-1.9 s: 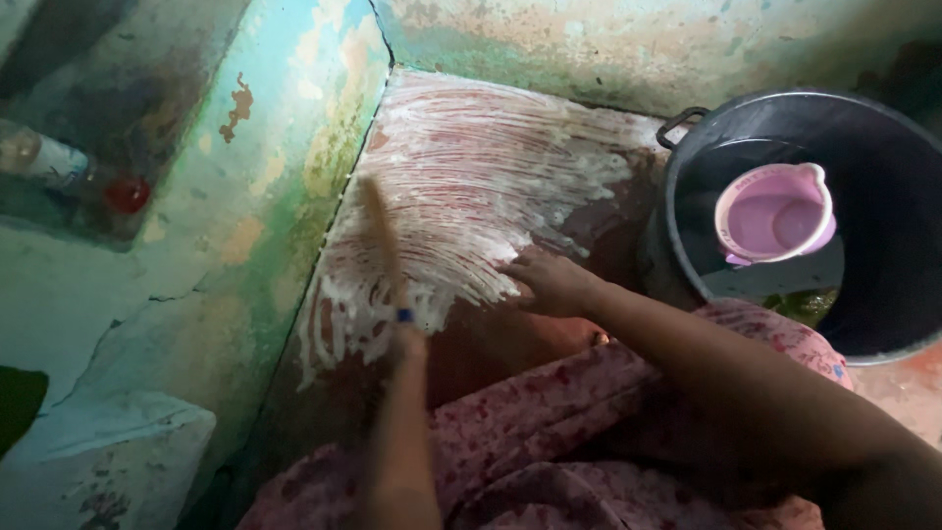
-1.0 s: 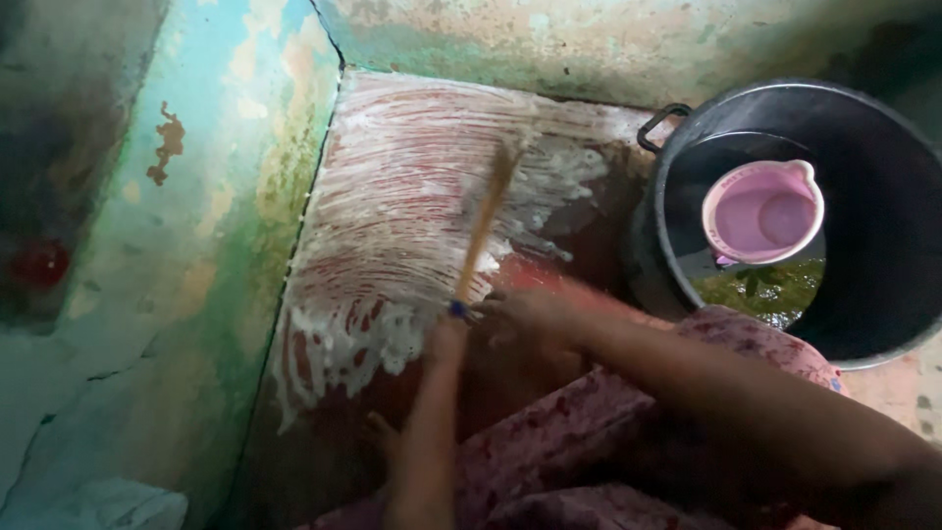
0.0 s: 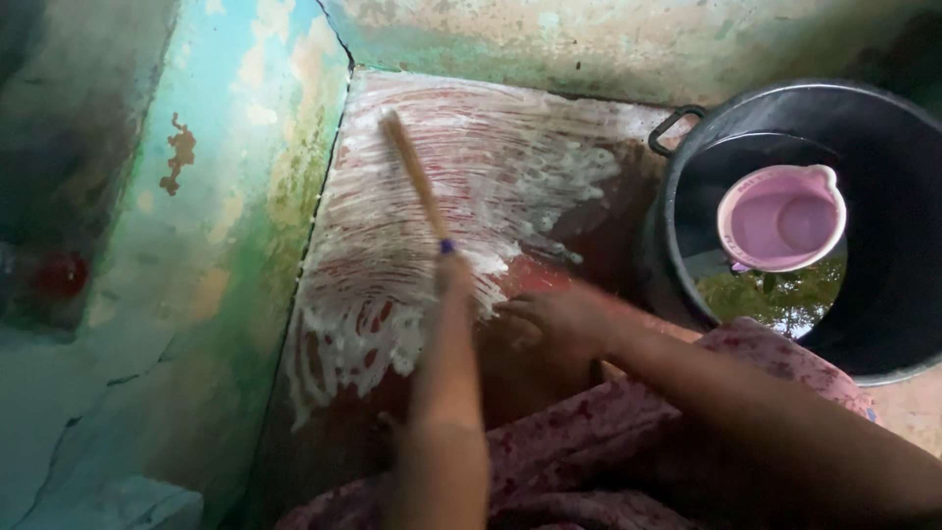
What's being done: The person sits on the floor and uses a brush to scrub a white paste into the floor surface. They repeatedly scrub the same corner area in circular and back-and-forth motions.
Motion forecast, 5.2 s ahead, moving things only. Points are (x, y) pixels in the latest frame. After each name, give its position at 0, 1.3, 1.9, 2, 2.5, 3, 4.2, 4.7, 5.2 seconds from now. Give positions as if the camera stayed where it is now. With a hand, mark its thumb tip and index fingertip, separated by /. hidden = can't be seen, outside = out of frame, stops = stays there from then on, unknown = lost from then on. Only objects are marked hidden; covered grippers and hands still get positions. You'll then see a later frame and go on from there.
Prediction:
stick hand broom with blue band: (425, 199) (422, 186) (478, 255) (412, 250) (479, 306) (495, 327) (499, 307) (469, 382) (446, 366)
left hand: (465, 259)/(450, 264) (424, 244)/(418, 249) (455, 316)/(447, 316) (420, 310)/(412, 312) (455, 383)/(443, 382) (463, 387)/(454, 388) (435, 396)/(425, 388) (334, 432)/(313, 399) (280, 393)/(262, 362)
right hand: (521, 350)/(502, 309) (524, 342)/(499, 301) (530, 338)/(506, 296) (533, 336)/(511, 293) (544, 327)/(524, 287) (564, 307)/(550, 268) (540, 352)/(528, 339) (503, 359)/(497, 340) (488, 352)/(483, 333)

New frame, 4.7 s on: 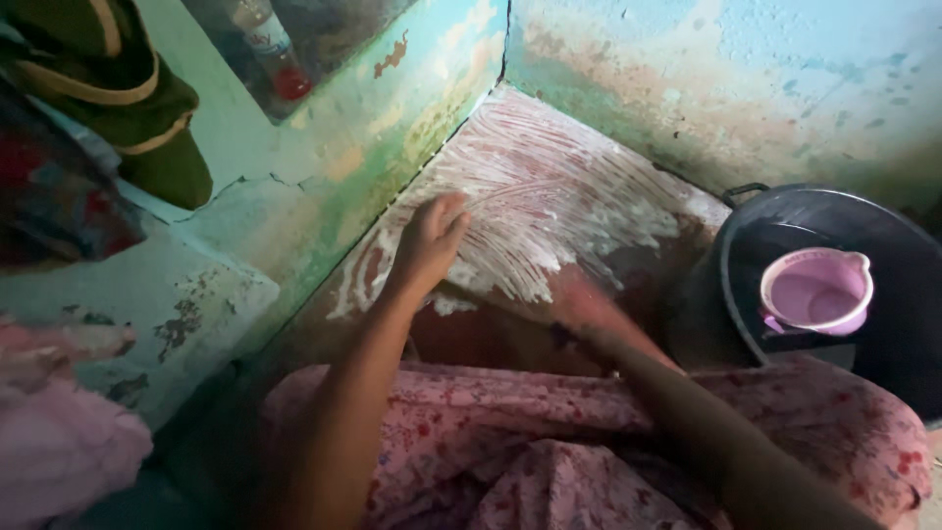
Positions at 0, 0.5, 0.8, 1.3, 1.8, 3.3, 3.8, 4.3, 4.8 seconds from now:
stick hand broom with blue band: (515, 312) (501, 295) (528, 232) (560, 276) (586, 328) (593, 267) (621, 238) (595, 224) (559, 211)
left hand: (466, 213)/(458, 192) (436, 184)/(430, 165) (431, 191)/(423, 172) (465, 175)/(454, 157) (520, 165)/(512, 152) (469, 184)/(462, 173) (452, 195)/(447, 182) stops
right hand: (551, 302)/(552, 289) (540, 295)/(541, 282) (550, 282)/(552, 272) (565, 300)/(567, 288) (623, 328)/(626, 316) (609, 313)/(611, 309) (612, 292)/(615, 291) (592, 274)/(595, 275) (572, 261)/(584, 254)

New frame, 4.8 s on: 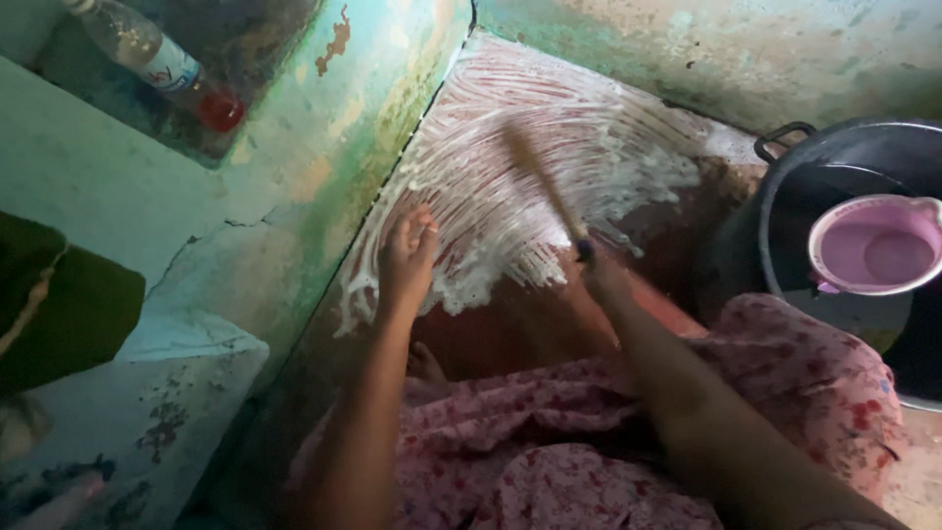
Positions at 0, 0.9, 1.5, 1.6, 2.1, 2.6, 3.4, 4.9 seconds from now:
stick hand broom with blue band: (556, 202) (647, 205) (569, 158) (572, 164) (476, 129) (490, 279) (560, 301) (660, 300)
left hand: (432, 229)/(425, 209) (476, 213)/(467, 193) (478, 213)/(469, 193) (475, 214)/(468, 193) (459, 218)/(453, 200) (454, 214)/(448, 196) (470, 226)/(458, 207) (521, 211)/(507, 195)
right hand: (578, 259)/(591, 246) (614, 267)/(626, 272) (528, 220)/(533, 224) (518, 223)/(523, 227) (474, 184)/(484, 178) (545, 313)/(545, 290) (611, 311)/(603, 282) (666, 353)/(667, 339)

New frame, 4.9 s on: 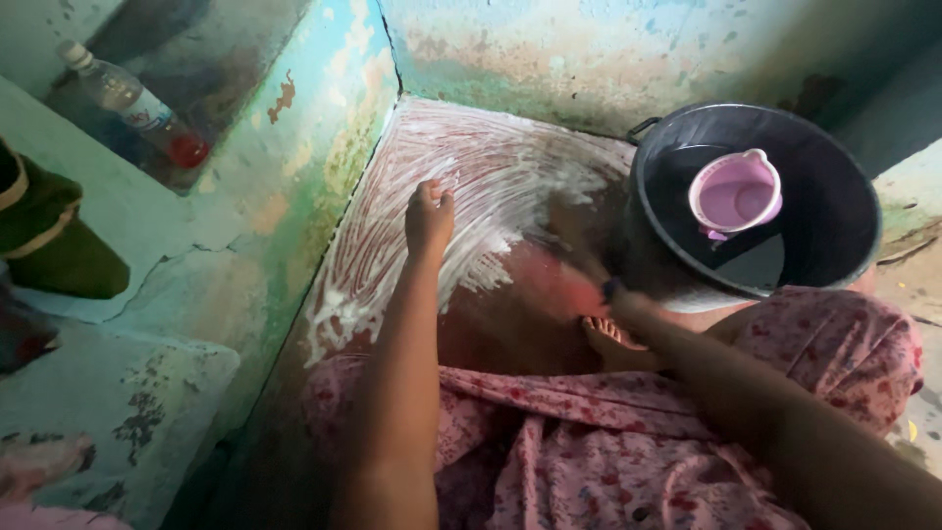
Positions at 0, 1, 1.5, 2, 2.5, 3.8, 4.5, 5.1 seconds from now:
stick hand broom with blue band: (586, 258) (585, 262) (517, 303) (511, 254) (541, 205) (460, 202) (552, 180) (437, 174)
left hand: (448, 190)/(436, 182) (445, 186)/(434, 179) (431, 203)/(419, 195) (410, 217)/(398, 208) (400, 215)/(389, 205) (443, 222)/(432, 213) (444, 216)/(434, 206) (434, 205)/(424, 194)
right hand: (602, 299)/(602, 291) (633, 306)/(631, 296) (574, 302)/(570, 293) (538, 281)/(536, 275) (549, 254)/(551, 250) (507, 236)/(512, 232) (504, 231)/(513, 230) (466, 223)/(473, 212)

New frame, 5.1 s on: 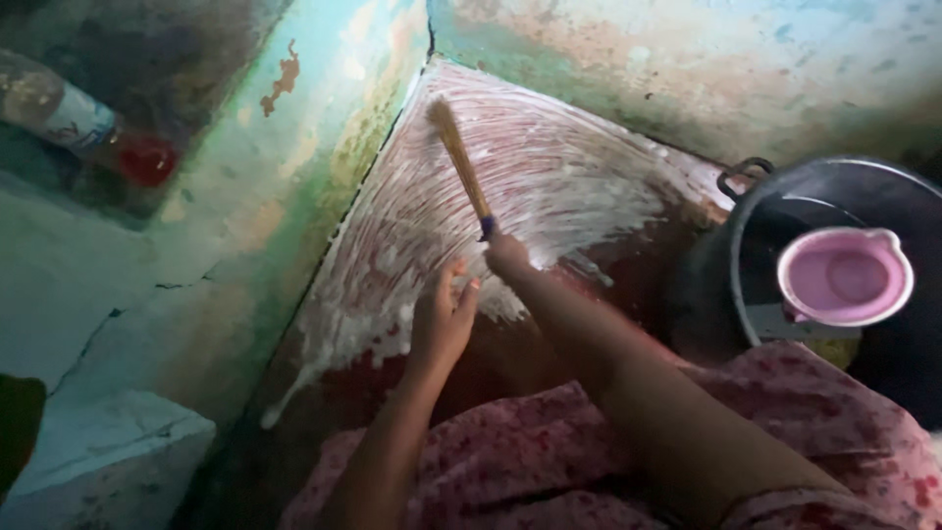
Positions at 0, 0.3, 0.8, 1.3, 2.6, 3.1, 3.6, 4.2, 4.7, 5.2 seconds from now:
stick hand broom with blue band: (468, 180) (615, 222) (618, 250) (567, 323) (563, 383) (550, 347) (645, 276) (618, 248) (564, 231) (467, 291)
left hand: (474, 283)/(462, 262) (490, 281)/(477, 258) (481, 290)/(466, 266) (477, 308)/(463, 290) (496, 301)/(480, 279) (476, 303)/(460, 283) (460, 303)/(443, 280) (447, 310)/(431, 287) (455, 302)/(439, 281) (457, 298)/(442, 275)
right hand: (493, 248)/(502, 233) (591, 277)/(595, 280) (622, 312)/(625, 306) (583, 365)/(579, 354) (653, 421)/(641, 398) (581, 357)/(572, 334) (644, 339)/(645, 319) (607, 318)/(615, 292) (580, 301)/(582, 280) (543, 322)/(536, 312)

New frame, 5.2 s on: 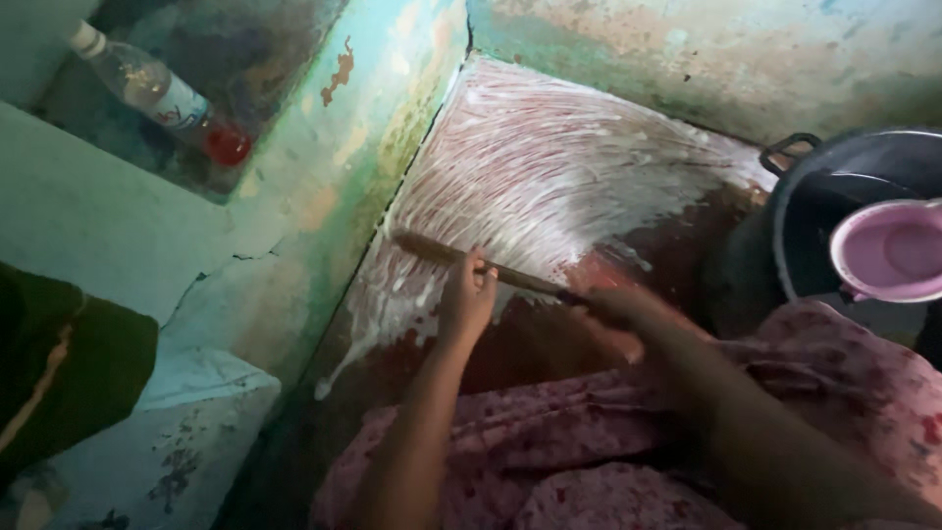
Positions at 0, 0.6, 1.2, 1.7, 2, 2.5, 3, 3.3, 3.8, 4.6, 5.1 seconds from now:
stick hand broom with blue band: (505, 274) (525, 206) (559, 281) (589, 328) (714, 298) (679, 280) (621, 229) (688, 224) (626, 196) (494, 124) (501, 283)
left hand: (495, 272)/(480, 251) (491, 273)/(477, 253) (508, 296)/(493, 274) (520, 334)/(511, 311) (525, 336)/(518, 319) (541, 325)/(531, 296) (528, 309)/(516, 284) (519, 303)/(502, 279) (503, 299)/(487, 276) (479, 310)/(468, 291) (515, 314)/(501, 295)
right hand: (579, 303)/(572, 295) (601, 248)/(603, 237) (617, 328)/(614, 312) (659, 370)/(656, 363) (697, 344)/(706, 321) (693, 335)/(694, 320) (633, 298)/(640, 294) (616, 273)/(619, 271) (545, 244)/(551, 238) (505, 191)/(510, 182) (572, 318)/(562, 300)

